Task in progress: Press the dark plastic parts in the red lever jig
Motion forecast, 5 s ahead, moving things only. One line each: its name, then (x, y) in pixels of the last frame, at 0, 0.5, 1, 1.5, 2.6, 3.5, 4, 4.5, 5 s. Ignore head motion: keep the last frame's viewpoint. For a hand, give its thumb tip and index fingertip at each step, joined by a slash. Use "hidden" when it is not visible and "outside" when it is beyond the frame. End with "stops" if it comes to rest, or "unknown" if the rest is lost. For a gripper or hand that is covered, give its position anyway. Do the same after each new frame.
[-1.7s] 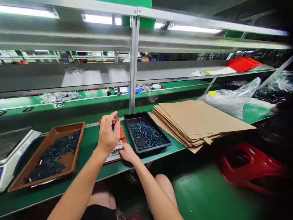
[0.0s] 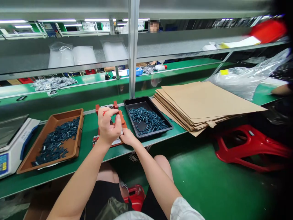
red lever handle of press jig: (105, 114) (101, 97) stops
left hand: (117, 117)/(117, 113) (109, 104)/(97, 88) (100, 135)/(102, 134) (92, 134)/(97, 133) (72, 207)/(72, 200) (73, 136)/(75, 139) (87, 139)/(88, 138) (100, 135)/(101, 135) (103, 137)/(107, 135)
right hand: (121, 135)/(116, 133) (120, 134)/(115, 132) (117, 137)/(112, 134) (118, 134)/(112, 130) (137, 126)/(135, 125) (120, 142)/(119, 140) (121, 140)/(120, 139) stops

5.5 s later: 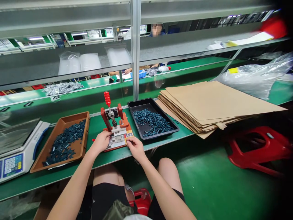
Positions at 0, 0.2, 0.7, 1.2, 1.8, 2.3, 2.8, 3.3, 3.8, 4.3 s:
red lever handle of press jig: (107, 98) (107, 98) (107, 98) (107, 98) (107, 98) (107, 98) (107, 98) (111, 124) (107, 100) (107, 100)
left hand: (110, 135)/(114, 134) (113, 136)/(115, 136) (116, 137)/(119, 134) (118, 142)/(120, 135) (118, 143)/(120, 139) (112, 133)/(109, 125) (107, 111)/(98, 101) (120, 122)/(117, 114) (107, 121)/(99, 112) (94, 135)/(100, 133)
right hand: (128, 141)/(126, 141) (127, 141)/(125, 139) (128, 140)/(126, 138) (121, 137)/(119, 135) (122, 137)/(117, 135) (123, 136)/(119, 133) (123, 136)/(119, 135) (123, 136)/(119, 135) (124, 136)/(119, 133) (121, 137)/(117, 131)

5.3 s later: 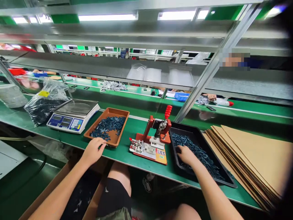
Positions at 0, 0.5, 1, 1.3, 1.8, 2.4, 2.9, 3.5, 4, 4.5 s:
left hand: (105, 145)/(106, 144) (111, 137)/(109, 137) (115, 126)/(115, 126) (144, 142)/(140, 135) (148, 143)/(147, 142) (150, 145)/(150, 145) (151, 147)/(151, 144) (150, 152)/(150, 148) (150, 152)/(152, 150) (150, 139)/(148, 131)

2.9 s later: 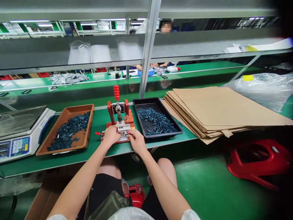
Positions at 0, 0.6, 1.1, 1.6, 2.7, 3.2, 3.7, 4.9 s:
left hand: (121, 132)/(121, 129) (121, 138)/(121, 134) (120, 138)/(122, 135) (116, 126)/(114, 119) (116, 92)/(115, 84) (100, 126)/(108, 127) (110, 168)/(111, 161) (78, 140)/(77, 136)
right hand: (130, 135)/(127, 134) (124, 133)/(122, 131) (124, 133)/(120, 132) (126, 131)/(123, 128) (126, 131)/(123, 130) (124, 132)/(122, 127) (127, 130)/(124, 130) (147, 126)/(144, 125)

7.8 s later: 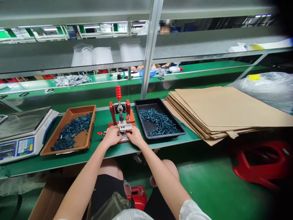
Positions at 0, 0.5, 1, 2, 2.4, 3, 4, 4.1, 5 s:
red lever handle of press jig: (119, 93) (119, 93) (119, 93) (125, 110) (117, 92) (117, 94) stops
brown tray of dark plastic parts: (72, 129) (72, 129) (72, 129) (72, 129) (72, 129) (72, 129) (72, 129) (72, 129) (72, 123)
left hand: (122, 136)/(122, 133) (122, 136)/(121, 134) (106, 119)/(106, 115) (132, 113)/(128, 111) (125, 99)/(117, 86) (97, 128)/(104, 127) (54, 176)/(49, 172) (48, 165)/(38, 164) (53, 141)/(54, 138)
right hand: (125, 132)/(122, 131) (125, 131)/(122, 129) (126, 132)/(122, 130) (128, 132)/(124, 128) (128, 130)/(125, 130) (124, 131)/(122, 128) (114, 182)/(109, 179) (112, 181)/(107, 178) (120, 187)/(115, 184)

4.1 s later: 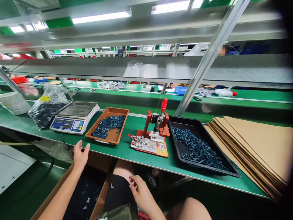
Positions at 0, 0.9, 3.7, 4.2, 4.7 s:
brown tray of dark plastic parts: (108, 125) (111, 118) hidden hidden hidden
black tray of small blue parts: (201, 146) (201, 146) (197, 135) (197, 142) (200, 146)
left hand: (88, 145)/(82, 141) (94, 128)/(94, 126) unknown
right hand: (132, 186)/(128, 180) (135, 197)/(131, 192) (206, 162)/(208, 164) (209, 161)/(205, 168) (191, 176)/(186, 176)

